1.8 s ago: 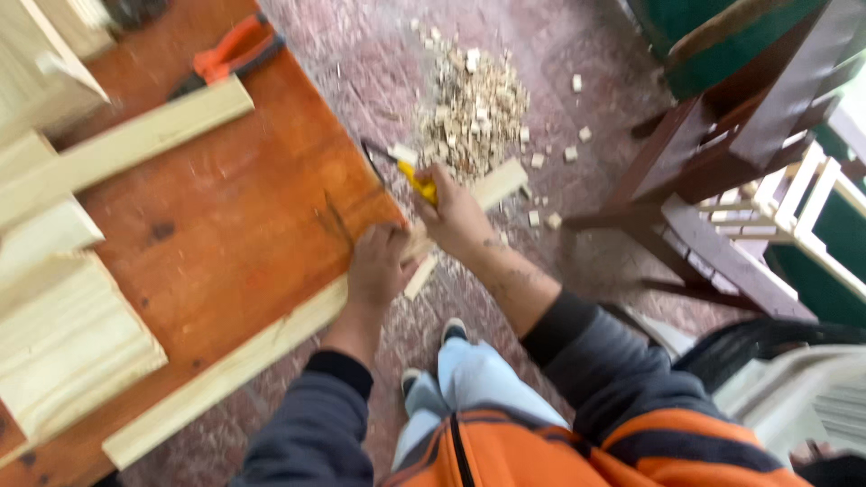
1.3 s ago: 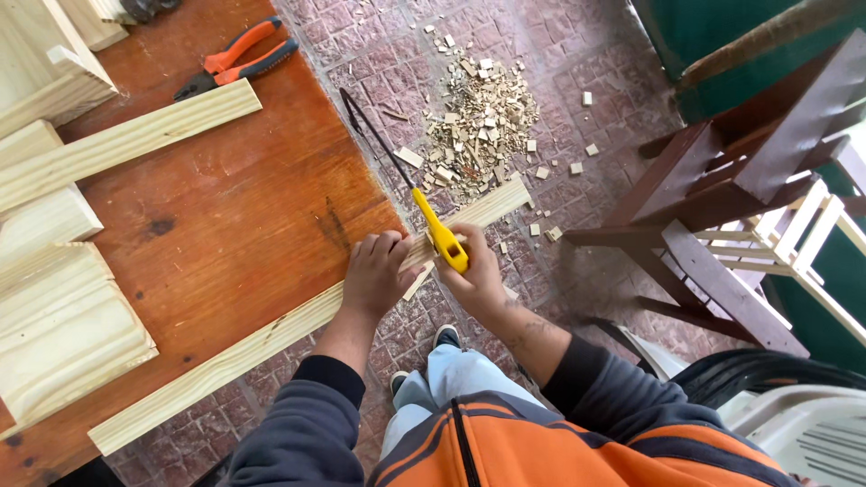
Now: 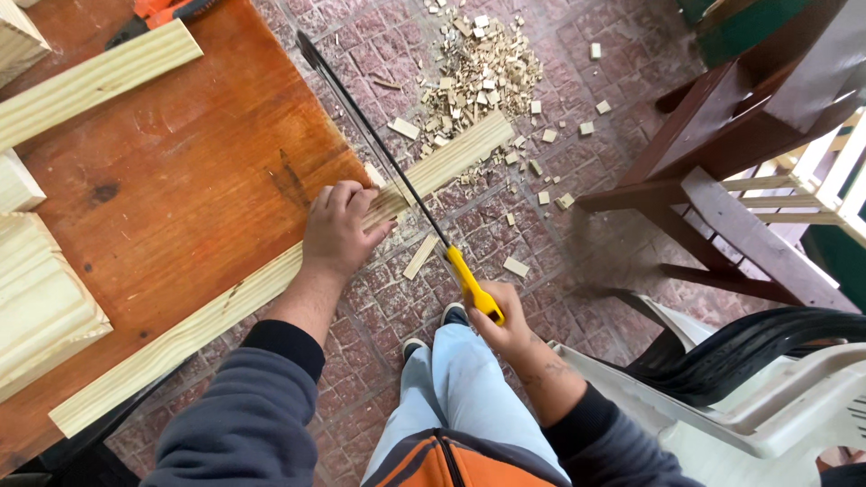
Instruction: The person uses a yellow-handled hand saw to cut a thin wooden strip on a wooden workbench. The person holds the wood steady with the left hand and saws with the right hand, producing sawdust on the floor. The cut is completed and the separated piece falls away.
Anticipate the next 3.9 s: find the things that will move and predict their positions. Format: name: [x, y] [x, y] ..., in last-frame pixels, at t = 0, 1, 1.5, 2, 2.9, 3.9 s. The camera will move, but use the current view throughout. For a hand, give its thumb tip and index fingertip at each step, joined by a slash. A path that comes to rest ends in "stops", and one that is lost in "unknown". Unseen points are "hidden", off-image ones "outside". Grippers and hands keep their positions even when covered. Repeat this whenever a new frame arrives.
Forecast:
yellow-handled hand saw: [426, 216] [422, 211] [482, 291] [473, 279] [452, 251] [399, 186]
right hand: [466, 311]/[465, 319] [460, 303]/[461, 309] [531, 406]/[531, 393] [514, 369]/[520, 346] [490, 339]/[499, 307] [432, 264]/[433, 230]

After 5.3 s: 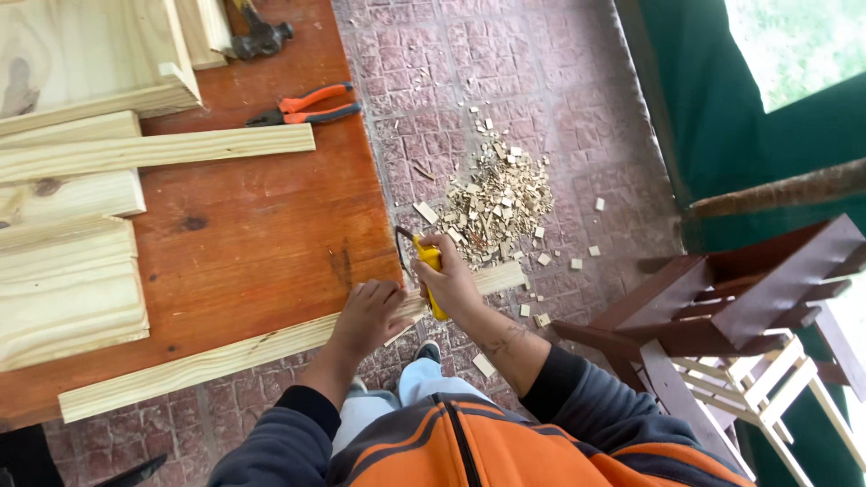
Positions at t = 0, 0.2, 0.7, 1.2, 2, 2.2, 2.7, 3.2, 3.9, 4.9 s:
yellow-handled hand saw: [426, 257] [425, 248] [417, 246] [425, 281] [455, 347] [457, 370] [444, 297] [423, 254] [429, 284] [419, 269]
right hand: [418, 263]/[423, 243] [418, 262]/[430, 242] [420, 293]/[433, 264] [426, 358]/[439, 327] [466, 424]/[469, 405] [470, 454]/[474, 431] [448, 367]/[452, 331] [422, 291]/[430, 278] [437, 348]/[446, 323] [413, 296]/[423, 286]

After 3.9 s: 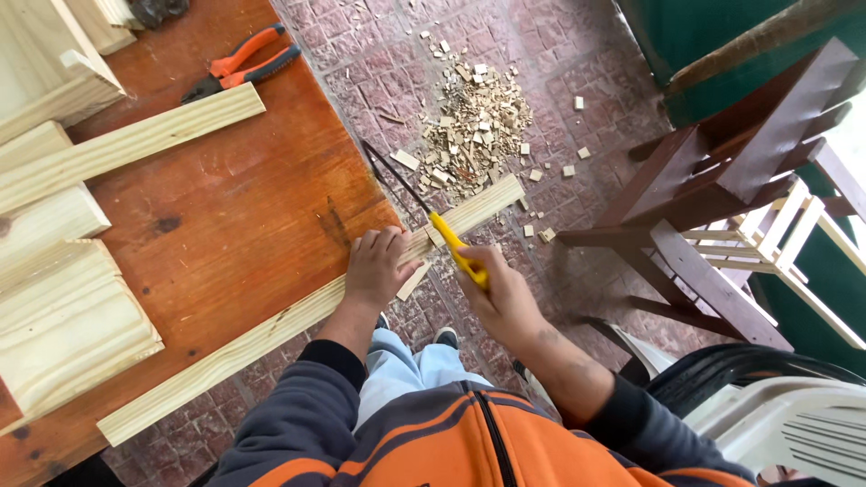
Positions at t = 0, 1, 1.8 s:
yellow-handled hand saw: [434, 218] [418, 208] [449, 223]
right hand: [461, 280]/[462, 253] [420, 237]/[428, 225] [472, 280]/[480, 250]

